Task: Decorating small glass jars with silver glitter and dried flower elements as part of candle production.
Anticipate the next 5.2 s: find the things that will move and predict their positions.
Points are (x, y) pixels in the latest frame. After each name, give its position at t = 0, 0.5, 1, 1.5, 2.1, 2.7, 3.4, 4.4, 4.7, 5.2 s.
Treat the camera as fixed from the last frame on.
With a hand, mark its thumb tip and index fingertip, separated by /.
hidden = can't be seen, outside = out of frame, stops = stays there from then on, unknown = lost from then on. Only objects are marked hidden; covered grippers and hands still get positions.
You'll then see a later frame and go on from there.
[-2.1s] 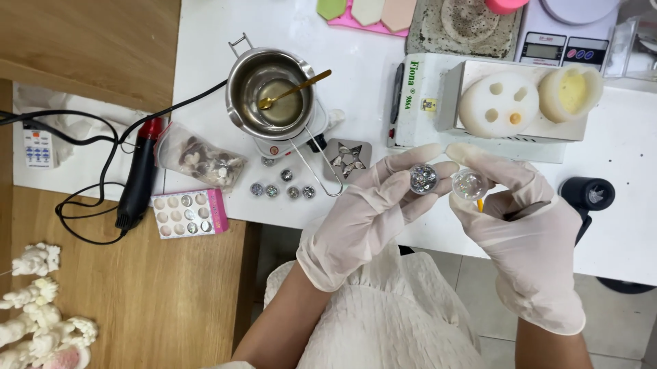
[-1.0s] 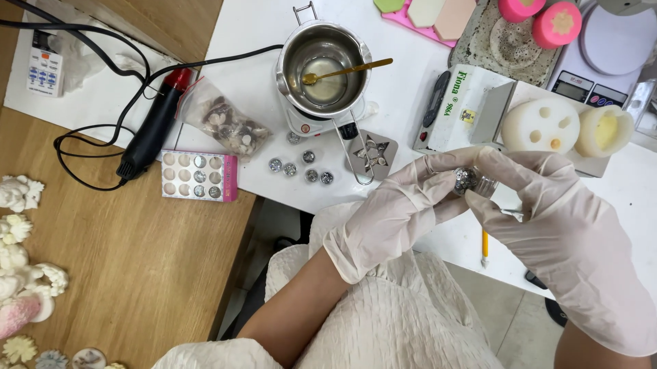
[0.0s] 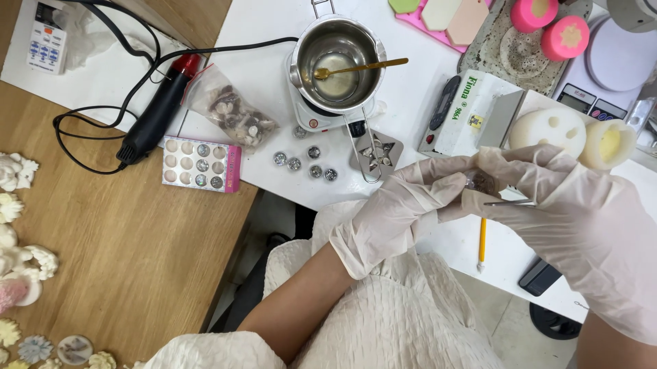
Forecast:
small jar of silver glitter: (475, 182) (478, 188) (476, 187) (472, 198) (500, 168) (540, 125) (504, 151) (492, 197) (498, 211) (508, 220)
clear round jar lid: (488, 184) (484, 187) (488, 187) (478, 199) (505, 167) (542, 121) (507, 149) (495, 196) (503, 212) (559, 201)
metal tweezers: (511, 203) (523, 215) (512, 210) (515, 226) (529, 169) (609, 156) (537, 183) (561, 231) (572, 250) (632, 203)
left hand: (452, 182)/(469, 166) (458, 180)/(477, 172) (455, 184)/(475, 172) (451, 185)/(461, 186) (510, 143)/(480, 126) (510, 44)/(498, 64) (476, 141)/(512, 121) (461, 181)/(494, 188) (468, 191)/(497, 191) (482, 197)/(528, 193)
right hand: (473, 210)/(486, 160) (476, 226)/(483, 181) (470, 213)/(478, 182) (490, 207)/(468, 168) (457, 151)/(469, 134) (532, 131)/(553, 83) (480, 153)/(524, 108) (483, 224)/(499, 162) (485, 244)/(507, 180) (563, 205)/(525, 185)

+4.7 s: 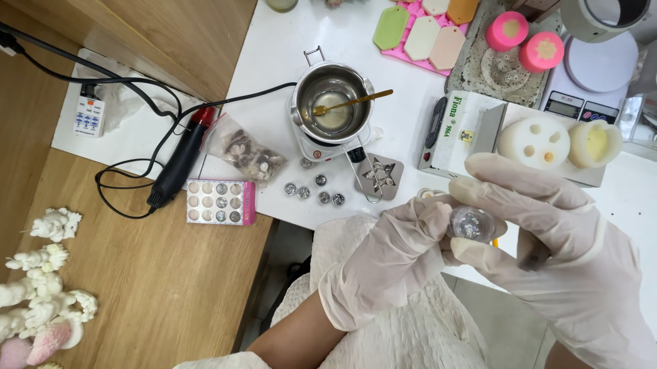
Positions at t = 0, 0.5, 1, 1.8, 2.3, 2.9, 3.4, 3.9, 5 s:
small jar of silver glitter: (467, 224) (473, 231) (445, 210) (376, 241) (355, 220) (361, 226) (366, 220) (365, 217) hidden
clear round jar lid: (471, 224) (528, 212) (499, 178) (486, 226) (508, 230) (508, 235) (498, 234) (494, 233) (483, 232)
metal tweezers: (534, 256) (592, 210) (492, 249) (488, 242) (507, 244) (509, 250) (499, 250) (496, 249) (487, 247)
left hand: (438, 207)/(466, 206) (444, 212)/(492, 206) (428, 195)/(474, 204) (362, 236)/(381, 232) (348, 215)/(358, 210) (356, 224)/(363, 214) (365, 216)/(365, 211) (358, 203)/(363, 206) (369, 212)/(368, 207)
right hand: (461, 255)/(470, 196) (530, 215)/(498, 200) (529, 164)/(474, 191) (502, 217)/(466, 229) (526, 221)/(487, 229) (526, 226)/(484, 234) (516, 226)/(475, 232) (512, 225)/(470, 233) (498, 224)/(462, 233)

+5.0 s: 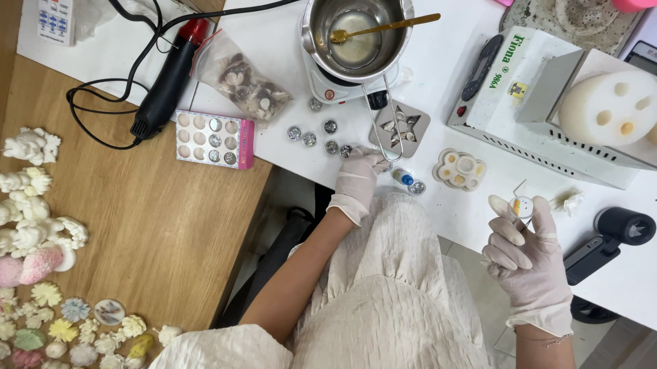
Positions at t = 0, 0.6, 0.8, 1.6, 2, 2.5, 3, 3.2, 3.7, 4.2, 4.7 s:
clear round jar lid: (521, 207) (519, 205) (518, 204) (489, 220) (481, 219) (530, 257) (545, 280) (539, 270) (534, 260) (505, 200) (479, 149)
metal tweezers: (523, 224) (520, 222) (518, 217) hidden hidden (614, 254) (654, 286) (629, 282) (655, 315) (620, 247) (553, 176)
left hand: (386, 165)/(385, 158) (389, 180)/(385, 154) (384, 183)/(374, 167) (495, 290)/(535, 196) (491, 265)/(509, 190) (517, 286)/(574, 287) (542, 320)/(596, 285) (538, 310)/(594, 281) (527, 285)/(590, 246) (511, 234)/(531, 175) (485, 176)/(500, 121)
right hand: (543, 200)/(495, 205) (539, 199)/(492, 204) (541, 196)/(494, 202) (524, 203)/(456, 245) (531, 223)/(496, 256) outside/(640, 240) outside/(653, 251) outside/(627, 294) (596, 258)/(588, 257) (558, 207)/(593, 191) (516, 157)/(535, 146)

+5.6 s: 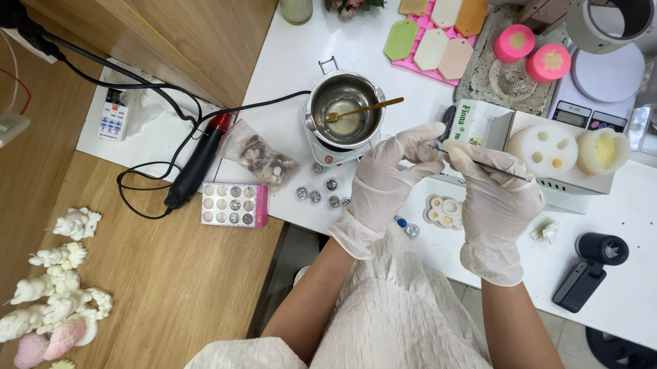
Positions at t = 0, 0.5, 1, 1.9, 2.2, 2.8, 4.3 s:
clear round jar lid: (430, 151) (430, 151) (419, 151) (293, 164) (296, 165) (371, 180) (391, 176)
metal tweezers: (483, 164) (481, 165) (493, 170) (404, 169) (401, 169) (435, 196) (446, 193)
left hand: (438, 170)/(438, 131) (439, 168)/(436, 131) (430, 168)/(424, 129) (310, 174)/(289, 145) (313, 175)/(294, 149) (384, 195)/(374, 158) (403, 193)/(396, 154)
right hand: (456, 155)/(468, 149) (453, 154)/(467, 151) (465, 155)/(475, 149) (389, 168)/(394, 168) (389, 169)/(393, 168) (407, 185)/(420, 175) (416, 188)/(432, 183)

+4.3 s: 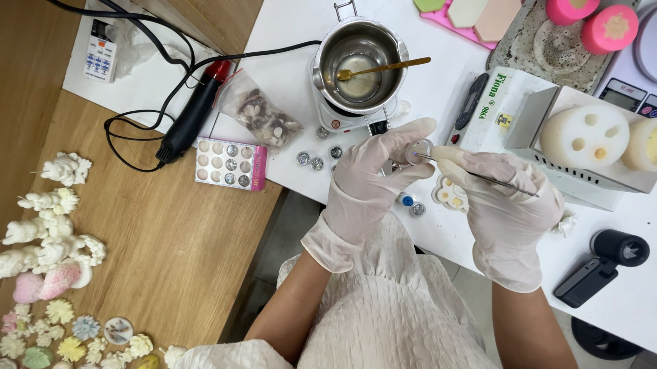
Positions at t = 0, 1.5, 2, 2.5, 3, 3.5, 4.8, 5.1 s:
clear round jar lid: (418, 152) (417, 158) (420, 155) (347, 134) (344, 134) (349, 135) (428, 169) (429, 169)
metal tweezers: (480, 176) (477, 177) (486, 174) (447, 149) (417, 157) (421, 155) (495, 193) (499, 193)
left hand: (430, 172)/(428, 127) (423, 175)/(438, 130) (424, 176)/(436, 130) (357, 151)/(355, 105) (354, 151)/(350, 106) (360, 155)/(357, 110) (429, 188)/(442, 162) (419, 184)/(429, 181)
right hand: (445, 167)/(466, 163) (467, 179)/(462, 164) (476, 174)/(474, 162) (426, 152)/(426, 144) (401, 159)/(402, 155) (404, 161)/(402, 152) (483, 203)/(488, 163) (476, 192)/(486, 175)

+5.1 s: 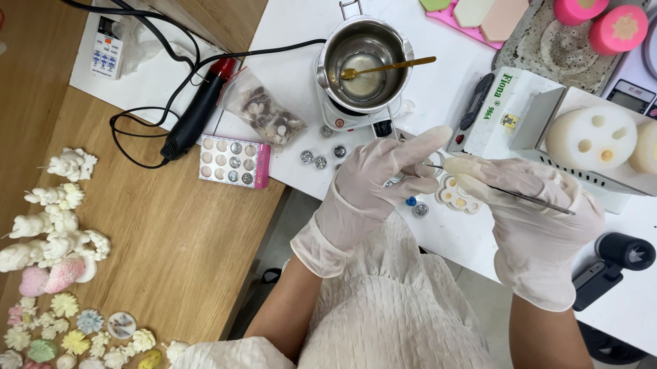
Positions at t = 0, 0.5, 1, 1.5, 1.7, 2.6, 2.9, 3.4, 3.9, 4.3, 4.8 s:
clear round jar lid: (430, 165) (427, 166) (429, 164) (427, 159) (394, 143) (341, 133) (338, 133) (371, 143) (429, 166) (434, 171) (435, 167)
metal tweezers: (501, 190) (494, 188) (497, 186) (501, 184) (516, 171) (417, 150) (417, 151) (508, 140) (510, 204) (511, 206) (521, 204)
left hand: (421, 181)/(430, 178) (423, 183)/(436, 164) (426, 180)/(429, 169) (426, 173)/(441, 155) (405, 166)/(402, 115) (353, 153)/(342, 104) (350, 154)/(339, 106) (381, 165)/(375, 115) (430, 192)/(441, 133) (447, 200)/(447, 140) (440, 194)/(456, 151)
right hand: (478, 188)/(487, 171) (473, 181)/(486, 169) (469, 183)/(484, 161) (476, 183)/(483, 165) (485, 171)/(489, 158) (405, 156)/(400, 148) (401, 157)/(400, 151) (479, 130)/(483, 125) (492, 184)/(487, 169) (469, 186)/(472, 172) (476, 170)/(483, 172)

